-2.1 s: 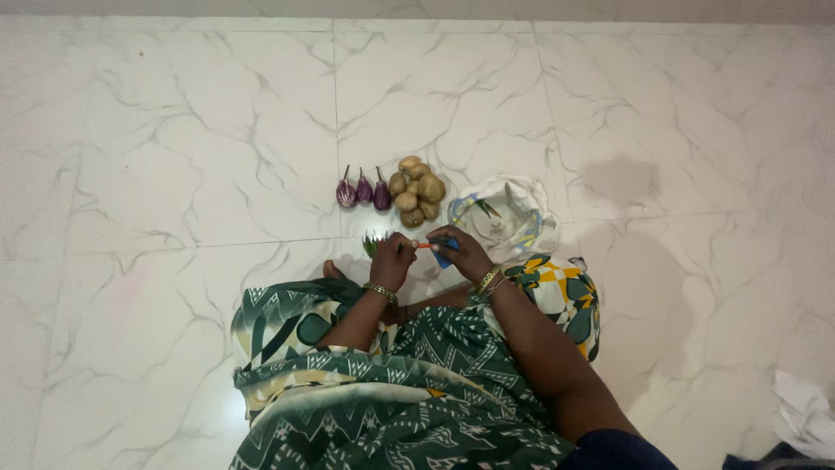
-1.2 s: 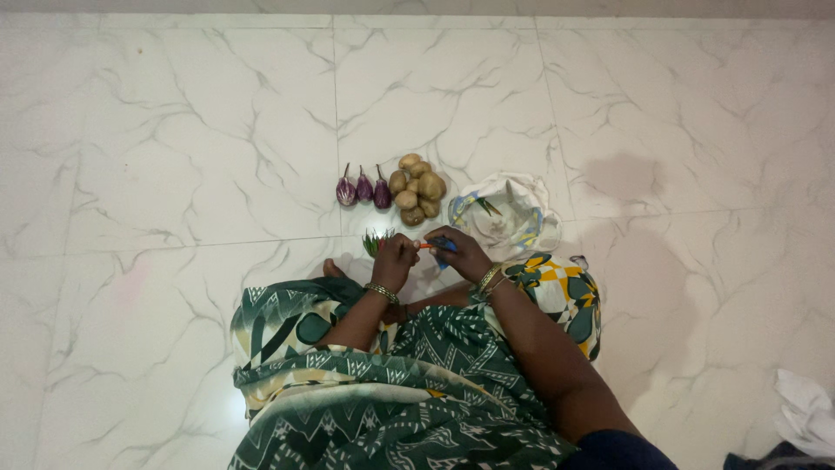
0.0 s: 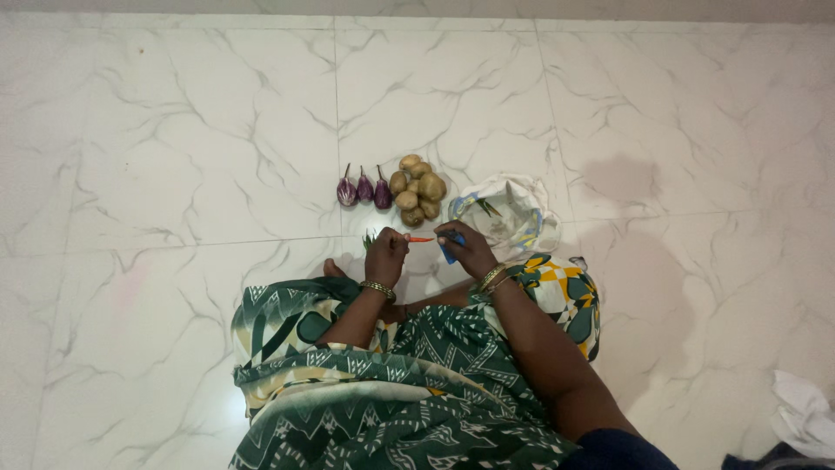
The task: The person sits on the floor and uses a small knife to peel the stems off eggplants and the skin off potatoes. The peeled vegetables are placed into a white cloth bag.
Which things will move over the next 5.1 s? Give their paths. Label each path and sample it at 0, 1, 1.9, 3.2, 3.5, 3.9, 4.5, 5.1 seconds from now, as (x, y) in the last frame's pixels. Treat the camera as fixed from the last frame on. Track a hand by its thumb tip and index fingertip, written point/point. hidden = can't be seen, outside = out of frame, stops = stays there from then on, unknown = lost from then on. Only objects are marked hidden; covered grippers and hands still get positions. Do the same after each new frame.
blue scrubbing pad: (451, 247) (444, 252) (465, 242) (505, 226) (513, 222) (477, 245) (445, 236) (446, 245)
red chili: (419, 239) (423, 241) hidden hidden (387, 238) stops
yellow-green chili: (491, 206) (491, 206) (491, 206) hidden hidden (447, 229) (432, 241) (430, 242)
left hand: (409, 235)/(400, 245) (413, 237)/(412, 240) (382, 239)/(372, 243) (424, 247)/(412, 247) (425, 262)/(416, 261) (436, 237)/(429, 228) (434, 235)/(429, 241) (432, 244)/(428, 246)
right hand: (440, 241)/(439, 232) (430, 247)/(430, 241) (455, 230)/(453, 228) (501, 225)/(498, 220) (508, 218)/(493, 213) (484, 247)/(459, 235) (439, 251)/(437, 224) (438, 246)/(434, 235)

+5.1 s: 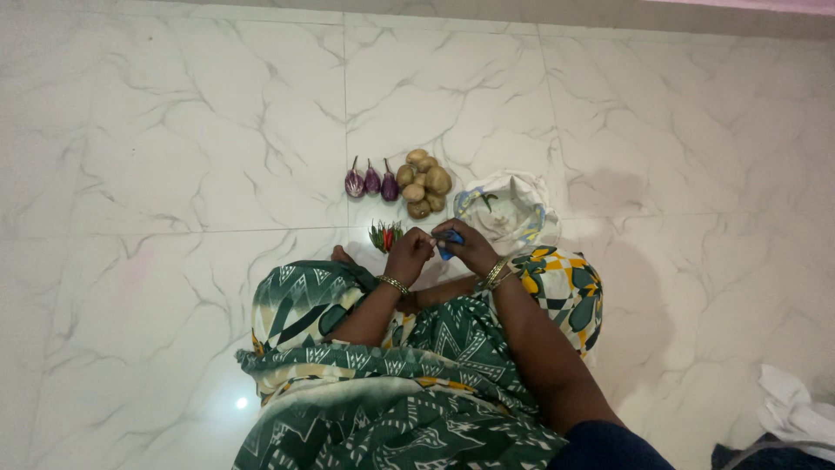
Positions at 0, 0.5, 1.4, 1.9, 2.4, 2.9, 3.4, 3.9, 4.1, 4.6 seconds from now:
blue scrubbing pad: (449, 244) (452, 240) (448, 249) (442, 251) (449, 247) (447, 246) (443, 249) (439, 252) (438, 253) (480, 227)
yellow-green chili: (433, 240) (434, 239) (429, 246) (428, 248) (428, 243) (425, 243) (424, 245) (422, 239) (402, 226) hidden
left hand: (434, 243)/(430, 245) (426, 242)/(423, 248) (423, 244)/(420, 256) (421, 248)/(421, 251) (418, 245)/(415, 248) (415, 243)/(414, 251) (419, 244)/(417, 248) (419, 237)/(420, 235) (397, 221)/(398, 221) (385, 233)/(369, 232)
right hand: (441, 245)/(436, 233) (446, 248)/(442, 229) (435, 250)/(433, 242) (433, 255)/(428, 243) (439, 245)/(436, 236) (440, 247)/(434, 236) (432, 251)/(430, 240) (428, 246)/(430, 244) (427, 250)/(427, 247) (474, 217)/(474, 215)

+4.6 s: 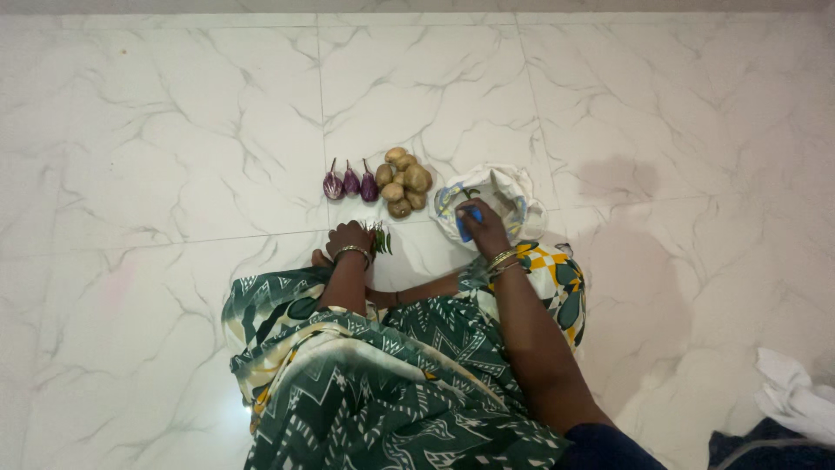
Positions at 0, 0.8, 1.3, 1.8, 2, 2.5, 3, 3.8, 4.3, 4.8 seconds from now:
blue scrubbing pad: (467, 223) (488, 211) (485, 208) (491, 203) (492, 202) (475, 202) (478, 203) (449, 244) (442, 245) (436, 236)
green chili: (468, 195) (468, 195) (468, 195) (468, 195) (468, 195) hidden hidden (433, 233) (423, 249) (425, 251)
left hand: (374, 233)/(358, 233) (365, 195)/(415, 192) (364, 196)/(425, 188) (494, 322)/(504, 281) (495, 339)/(507, 297) (488, 334)/(501, 294) (476, 327)/(479, 282) (419, 247)/(421, 233) (416, 243)/(411, 245) (415, 245)/(414, 245)
right hand: (461, 214)/(461, 212) (481, 204)/(482, 198) (473, 203)/(474, 192) (482, 191)/(484, 181) (485, 194)/(485, 183) (476, 205)/(468, 192) (477, 205)/(476, 200) (448, 243)/(439, 231) (438, 237)/(434, 226) (438, 238)/(435, 223)

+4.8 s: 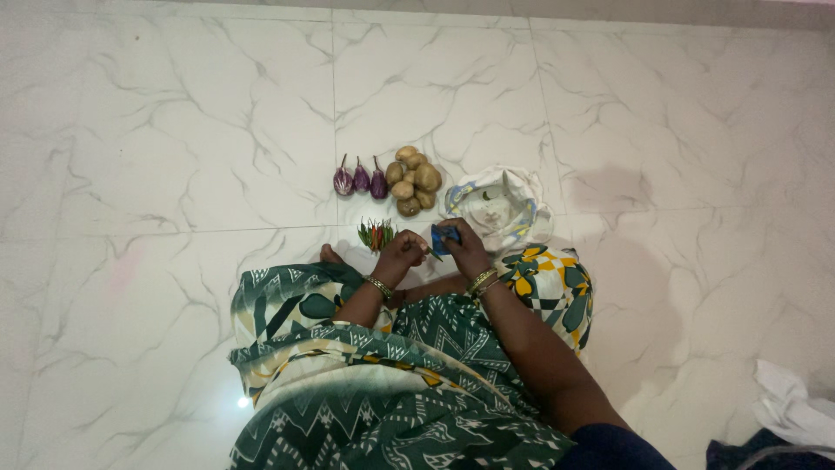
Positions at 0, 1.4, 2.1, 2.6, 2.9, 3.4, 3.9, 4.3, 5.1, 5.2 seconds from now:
blue scrubbing pad: (444, 239) (436, 252) (434, 253) (434, 252) (438, 251) (433, 255) (433, 255) (441, 249) (434, 256) (435, 254)
right hand: (445, 240)/(442, 226) (427, 252)/(423, 236) (426, 255)/(421, 239) (427, 255)/(423, 239) (430, 248)/(428, 236) (426, 254)/(422, 241) (425, 255)/(422, 241) (435, 246)/(432, 232) (427, 256)/(422, 242) (427, 254)/(423, 240)

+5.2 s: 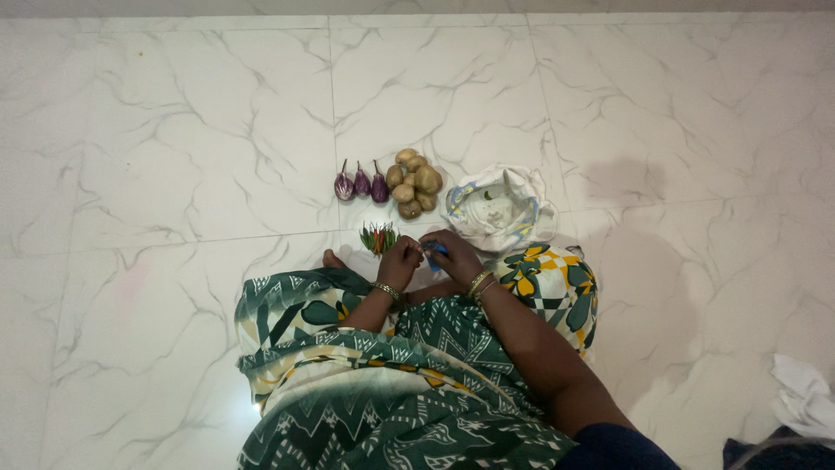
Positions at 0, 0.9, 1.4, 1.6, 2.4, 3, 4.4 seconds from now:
blue scrubbing pad: (437, 253) (442, 248) (441, 249) (440, 251) (436, 255) (437, 253) (486, 219)
left hand: (418, 248)/(417, 251) (412, 245)/(412, 246) (412, 244)/(411, 246) (414, 247)/(412, 247) (418, 251)/(415, 248) (420, 248)/(416, 244) (381, 231)/(369, 237)
right hand: (429, 254)/(425, 240) (436, 247)/(431, 234) (434, 247)/(430, 235) (433, 251)/(428, 238) (428, 256)/(424, 243) (429, 249)/(426, 237) (483, 207)/(484, 201)

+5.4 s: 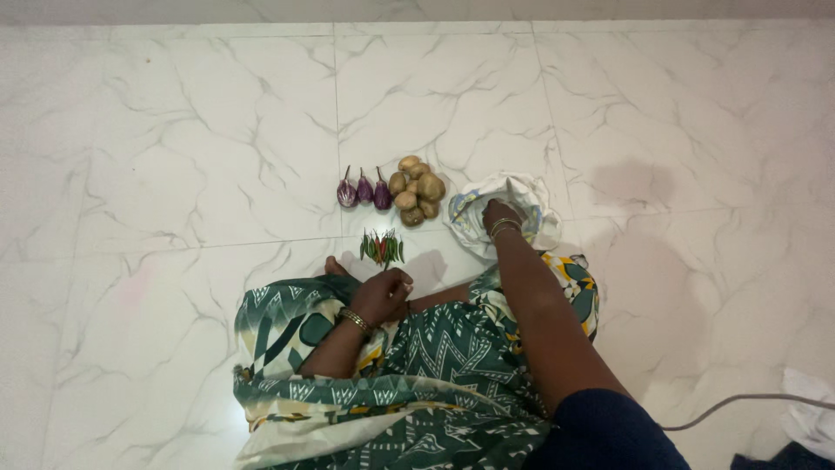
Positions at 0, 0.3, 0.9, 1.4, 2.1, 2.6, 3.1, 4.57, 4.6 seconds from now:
blue scrubbing pad: (477, 225) (475, 224) (444, 270) (430, 266) (436, 262) stops
small green chili: (464, 217) (458, 220) (430, 263) (419, 262) stops
left hand: (409, 285)/(406, 279) (426, 271)/(424, 262) (427, 262)/(426, 264) (421, 264)/(416, 263) (416, 261)/(415, 262) (412, 258)/(410, 259) (413, 258)/(408, 259) (417, 256)/(416, 265) (417, 256)/(416, 265)
right hand: (485, 209)/(490, 206) (468, 223)/(469, 216) (438, 263)/(433, 259) (428, 269)/(419, 248) (427, 262)/(423, 248) stops

